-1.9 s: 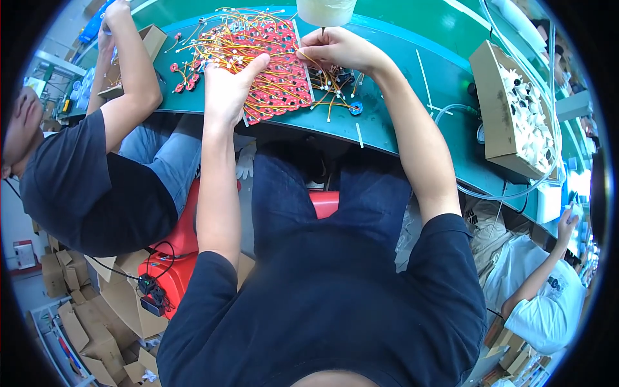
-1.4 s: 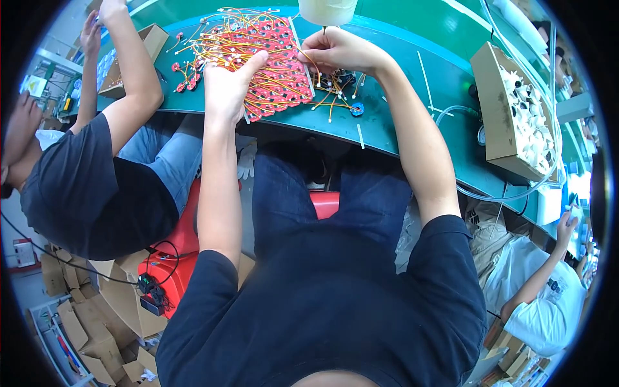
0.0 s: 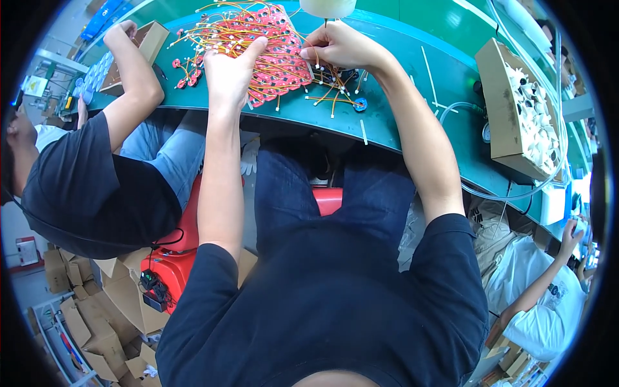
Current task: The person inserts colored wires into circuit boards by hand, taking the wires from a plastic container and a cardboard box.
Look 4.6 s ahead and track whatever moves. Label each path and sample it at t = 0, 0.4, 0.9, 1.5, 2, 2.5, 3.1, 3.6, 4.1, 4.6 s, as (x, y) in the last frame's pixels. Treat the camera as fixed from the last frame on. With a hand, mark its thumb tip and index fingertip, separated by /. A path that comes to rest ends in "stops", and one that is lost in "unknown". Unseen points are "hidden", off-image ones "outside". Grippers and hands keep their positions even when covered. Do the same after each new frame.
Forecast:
red circuit board panel with orange wires: (265, 55) (262, 49) (263, 51) (245, 70) (230, 87) (234, 86) (290, 88) (314, 63) (318, 66) (334, 65)
thin white edge strip: (304, 46) (340, 45) (382, 48) (424, 55) hidden hidden hidden hidden hidden hidden
thin white edge strip: (249, 102) (245, 94) hidden hidden (225, 133) (227, 133) (263, 129) (284, 83) (290, 88) (308, 85)
left hand: (264, 39)/(253, 32) (252, 30)/(243, 26) (261, 31)/(250, 25) unknown
right hand: (297, 54)/(305, 57) (303, 48)/(306, 54) (304, 52)/(311, 49) (416, 55)/(423, 56) (305, 50)/(298, 52) (301, 43)/(299, 38) (363, 32)/(358, 27) (330, 28)/(325, 28) (330, 27)/(324, 27) (336, 22)/(328, 26)

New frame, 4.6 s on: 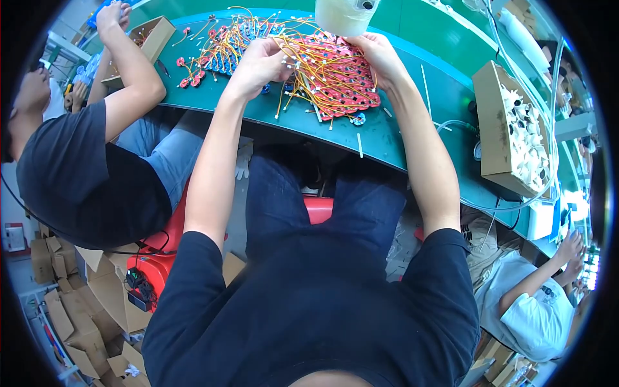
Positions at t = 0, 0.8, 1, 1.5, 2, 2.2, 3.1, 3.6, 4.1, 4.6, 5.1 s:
red circuit board panel with orange wires: (338, 77) (339, 76) (339, 78) (342, 74) (341, 75) (341, 77) (342, 67) (343, 68) (340, 70) (344, 67) (343, 65)
thin white edge strip: (310, 95) (309, 95) (310, 96) (312, 91) (310, 87) (311, 88) (309, 73) stops
left hand: (294, 47)/(297, 52) (298, 42)/(301, 52) (296, 46)/(303, 52) (293, 52)/(300, 52) (310, 65)/(310, 64) (309, 66)/(311, 64) (301, 61)/(301, 64) (311, 64)/(310, 68) (314, 67)/(309, 72) (312, 79)/(310, 85) (312, 76)/(306, 85)
right hand: (344, 35)/(336, 38) (347, 35)/(337, 38) (346, 36)/(337, 38) (351, 32)/(342, 37) (350, 33)/(342, 38) (349, 33)/(341, 38) (359, 30)/(347, 33) (358, 30)/(346, 32) (353, 31)/(345, 35) (360, 28)/(351, 32) (362, 29)/(352, 31)

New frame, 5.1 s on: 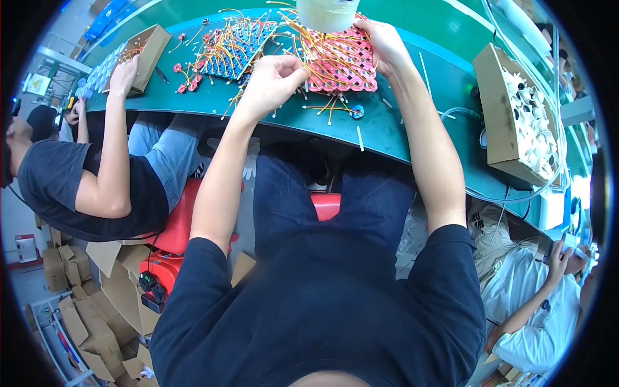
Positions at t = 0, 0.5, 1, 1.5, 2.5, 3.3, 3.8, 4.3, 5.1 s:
red circuit board panel with orange wires: (339, 58) (387, 54) (439, 54) (450, 49) (302, 89) (299, 90) (297, 87) (291, 84) (281, 84)
thin white edge strip: (306, 72) (336, 80) (378, 104) (375, 90) (428, 104) stops
left hand: (308, 72)/(303, 81) (336, 84)/(326, 93) (368, 124)/(352, 126) (410, 106)/(398, 103) (262, 65)/(293, 58) (254, 66)/(284, 57) (254, 64)/(282, 56) (247, 65)/(275, 53) (240, 64)/(266, 54)
right hand: (357, 20)/(346, 23) (402, 21)/(394, 26) (462, 27)/(452, 24) (482, 31)/(478, 31) (315, 51)/(318, 61) (315, 45)/(324, 56) (308, 52)/(315, 57) (306, 60)/(309, 66) (302, 54)/(303, 52)

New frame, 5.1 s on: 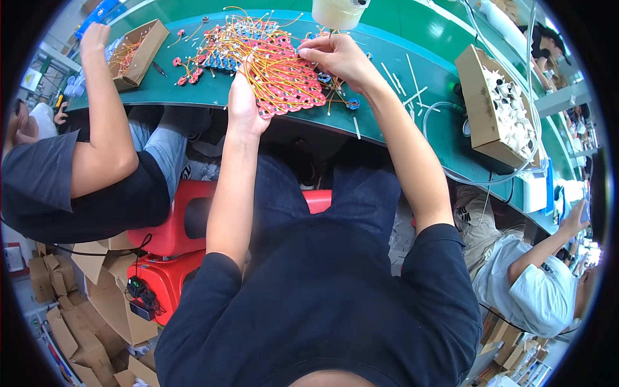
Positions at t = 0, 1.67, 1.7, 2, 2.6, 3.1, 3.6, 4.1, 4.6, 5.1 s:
red circuit board panel with orange wires: (281, 77) (273, 76) (273, 76) (267, 77) (264, 82) (261, 87) (264, 81) (287, 76) (285, 77) (287, 82)
small strip of red wired boards: (312, 75) (310, 77) (310, 76) (316, 59) (327, 44) (323, 41) (310, 39) hidden hidden hidden
left hand: (246, 56)/(270, 48) (237, 55)/(259, 44) (237, 56)/(259, 45) (234, 58)/(254, 48) unknown
right hand: (302, 51)/(301, 50) (302, 60)/(299, 61) (302, 60)/(299, 60) (312, 47)/(309, 51) (322, 38)/(316, 38) (323, 36)/(316, 30) (314, 31)/(307, 27) (300, 38)/(297, 41) stops

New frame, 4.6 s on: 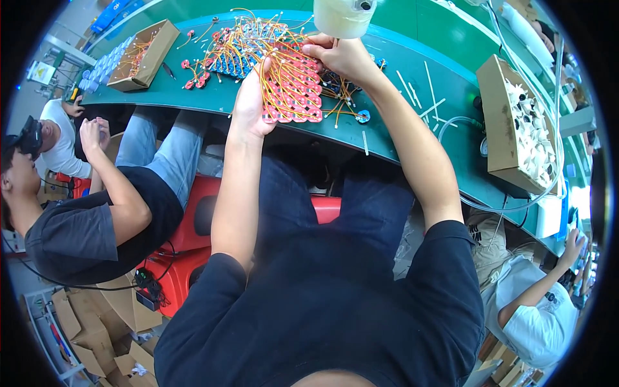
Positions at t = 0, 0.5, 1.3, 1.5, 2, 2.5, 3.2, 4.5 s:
red circuit board panel with orange wires: (292, 84) (293, 90) (296, 89) (298, 87) (300, 86) (301, 87) (298, 87) (290, 72)
right hand: (302, 46)/(304, 44) (302, 45)/(302, 47) (300, 41)/(305, 39) (297, 42)/(301, 39) (298, 44)/(309, 44) (300, 44)/(299, 43) (303, 40)/(310, 33) (308, 44)/(308, 44)

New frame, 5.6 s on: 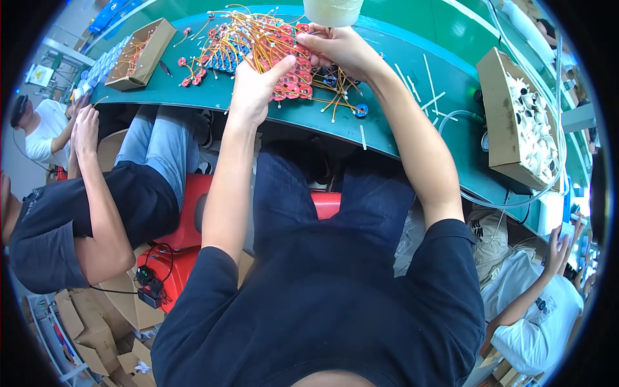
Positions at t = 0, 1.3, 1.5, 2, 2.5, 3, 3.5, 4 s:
red circuit board panel with orange wires: (283, 62) (281, 60) (277, 57) (279, 52) (273, 50) (269, 46) (263, 47) (257, 57)
small strip of red wired boards: (305, 62) (304, 64) (301, 62) (306, 61) (301, 56) (300, 53) (306, 50) (309, 44)
left hand: (294, 60)/(287, 45) (300, 63)/(291, 46) (296, 60)/(285, 42) (299, 55)/(289, 38) (289, 48)/(278, 35) (289, 41)/(280, 31) (285, 38)/(277, 30) (242, 34)/(256, 34)
right hand: (298, 40)/(301, 43) (295, 44)/(296, 43) (295, 47)/(296, 47) (294, 45)/(292, 35) (299, 43)/(302, 39) (295, 48)/(295, 38) (303, 39)/(303, 31) (306, 34)/(302, 31)

